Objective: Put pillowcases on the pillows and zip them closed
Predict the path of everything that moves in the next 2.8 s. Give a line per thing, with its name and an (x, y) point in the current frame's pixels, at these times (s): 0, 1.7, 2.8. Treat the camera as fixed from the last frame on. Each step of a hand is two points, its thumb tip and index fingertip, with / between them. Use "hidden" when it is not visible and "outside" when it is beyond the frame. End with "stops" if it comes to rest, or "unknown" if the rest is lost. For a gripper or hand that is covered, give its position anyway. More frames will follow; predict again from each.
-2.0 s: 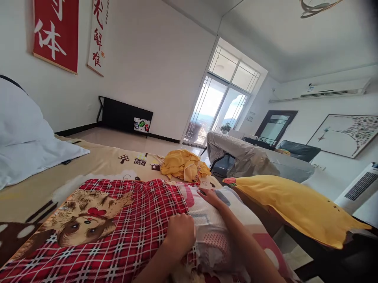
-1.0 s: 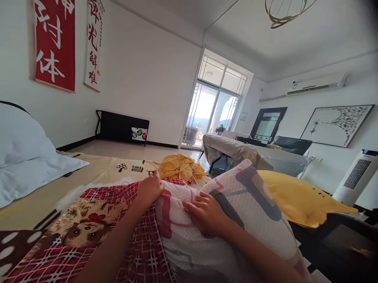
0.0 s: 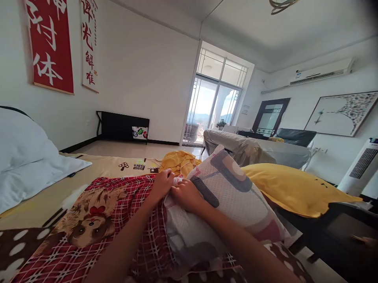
red plaid pillowcase with puppy print: (109, 226) (117, 231) (116, 234)
white pillow with pink and grey pattern: (216, 211) (203, 216) (205, 235)
left hand: (172, 174)/(172, 179) (193, 249)/(196, 240) (172, 190)/(170, 187)
right hand: (175, 191)/(175, 192) (197, 226)/(192, 213) (195, 205)/(199, 211)

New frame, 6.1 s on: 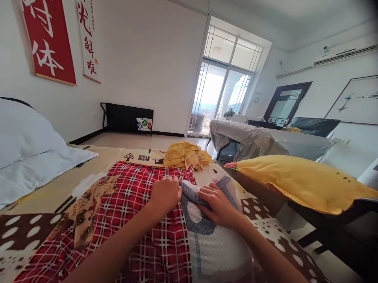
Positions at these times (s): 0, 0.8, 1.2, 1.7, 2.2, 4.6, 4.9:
red plaid pillowcase with puppy print: (121, 220) (123, 218) (124, 215) (118, 222) (127, 225) (143, 165) (141, 169)
white pillow with pink and grey pattern: (210, 232) (214, 229) (209, 223) (203, 221) (202, 206) (140, 195) (138, 200)
left hand: (178, 184)/(176, 185) (188, 184)/(185, 193) (199, 174)/(196, 178) (178, 226)/(176, 223) (197, 242)/(198, 244) (111, 185)/(111, 188) (109, 192)/(110, 194)
right hand: (197, 204)/(199, 207) (224, 197)/(222, 182) (205, 205)/(204, 194) (212, 211)/(209, 203) (202, 212)/(199, 203) (159, 199)/(158, 196) (166, 214)/(166, 215)

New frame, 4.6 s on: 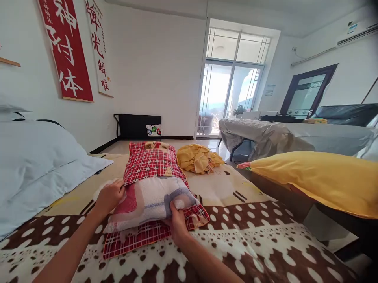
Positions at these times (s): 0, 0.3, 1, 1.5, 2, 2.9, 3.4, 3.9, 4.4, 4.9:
red plaid pillowcase with puppy print: (151, 169) (150, 174) (150, 196) (150, 196) (150, 196) (150, 196) (153, 205) (154, 196) (151, 185) (148, 185)
white pillow with pink and grey pattern: (151, 198) (150, 204) (149, 194) (149, 173) (151, 175) (148, 179) (146, 177) (146, 177) (151, 180) (153, 185)
left hand: (124, 189)/(125, 192) (124, 196)/(125, 198) (135, 211)/(128, 190) (130, 172)/(122, 166) unknown
right hand: (169, 202)/(168, 199) (176, 217)/(177, 218) (165, 201)/(171, 179) (169, 174)/(175, 165) (157, 184)/(163, 176) (156, 190)/(152, 177) (154, 199)/(153, 198) (144, 213)/(143, 217) (148, 200)/(148, 207) (161, 184)/(161, 187)

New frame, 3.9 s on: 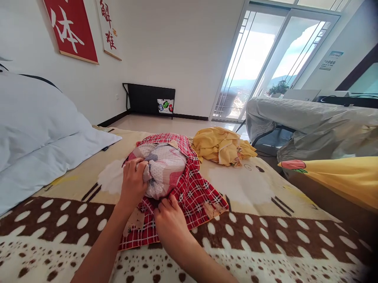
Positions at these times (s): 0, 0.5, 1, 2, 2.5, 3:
red plaid pillowcase with puppy print: (171, 197) (170, 188) (167, 189) (170, 207) (187, 244) (195, 242)
white pillow with pink and grey pattern: (161, 168) (168, 174) (173, 186) stops
left hand: (144, 174)/(149, 164) (168, 195)/(173, 199) (163, 224)/(157, 220) (160, 218)/(145, 208) (159, 236)/(144, 228) (166, 226)/(149, 221)
right hand: (157, 216)/(155, 219) (166, 211)/(166, 224) (184, 185)/(183, 190) (192, 182)/(203, 187) (221, 209)/(225, 214) (220, 197)/(213, 200)

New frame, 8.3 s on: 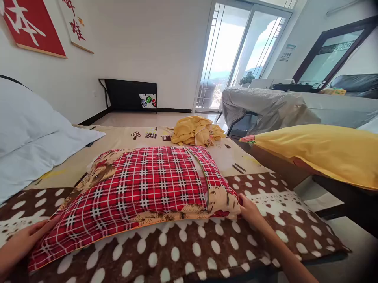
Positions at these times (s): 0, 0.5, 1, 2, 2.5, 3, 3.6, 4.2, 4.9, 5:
red plaid pillowcase with puppy print: (145, 193) (144, 195) (157, 190) (154, 180) (156, 176) (156, 174) (159, 167) (157, 172) stops
right hand: (232, 195)/(236, 201) (242, 204)/(249, 214) (208, 147)/(207, 144) (195, 164)/(193, 166) (202, 159)/(201, 162) (202, 165)/(193, 165) (201, 165)/(196, 159) (201, 162)/(196, 166) (199, 161)/(194, 164) (199, 161)/(194, 163)

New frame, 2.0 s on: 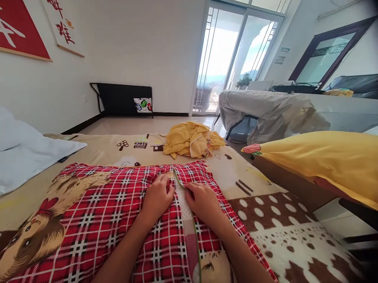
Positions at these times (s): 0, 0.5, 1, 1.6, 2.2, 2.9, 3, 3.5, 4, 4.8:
red plaid pillowcase with puppy print: (124, 224) (123, 223) (119, 226) (117, 222) (117, 227) (108, 229) (108, 230) (115, 228) (120, 227) (116, 229)
left hand: (172, 183)/(171, 184) (168, 182)/(170, 181) (164, 179)/(168, 181) (168, 240)/(174, 256) (170, 207)/(173, 197) (169, 194)/(173, 205) (170, 196)/(175, 205) (175, 206)/(181, 217) (176, 210)/(182, 222) (176, 200)/(178, 211)
right hand: (187, 190)/(184, 193) (195, 188)/(193, 193) (195, 201)/(183, 199) (191, 209)/(184, 200) (192, 201)/(185, 207) (189, 202)/(181, 205) (189, 202)/(180, 204) (187, 214)/(175, 207) (186, 216)/(175, 205) (188, 207)/(183, 211)

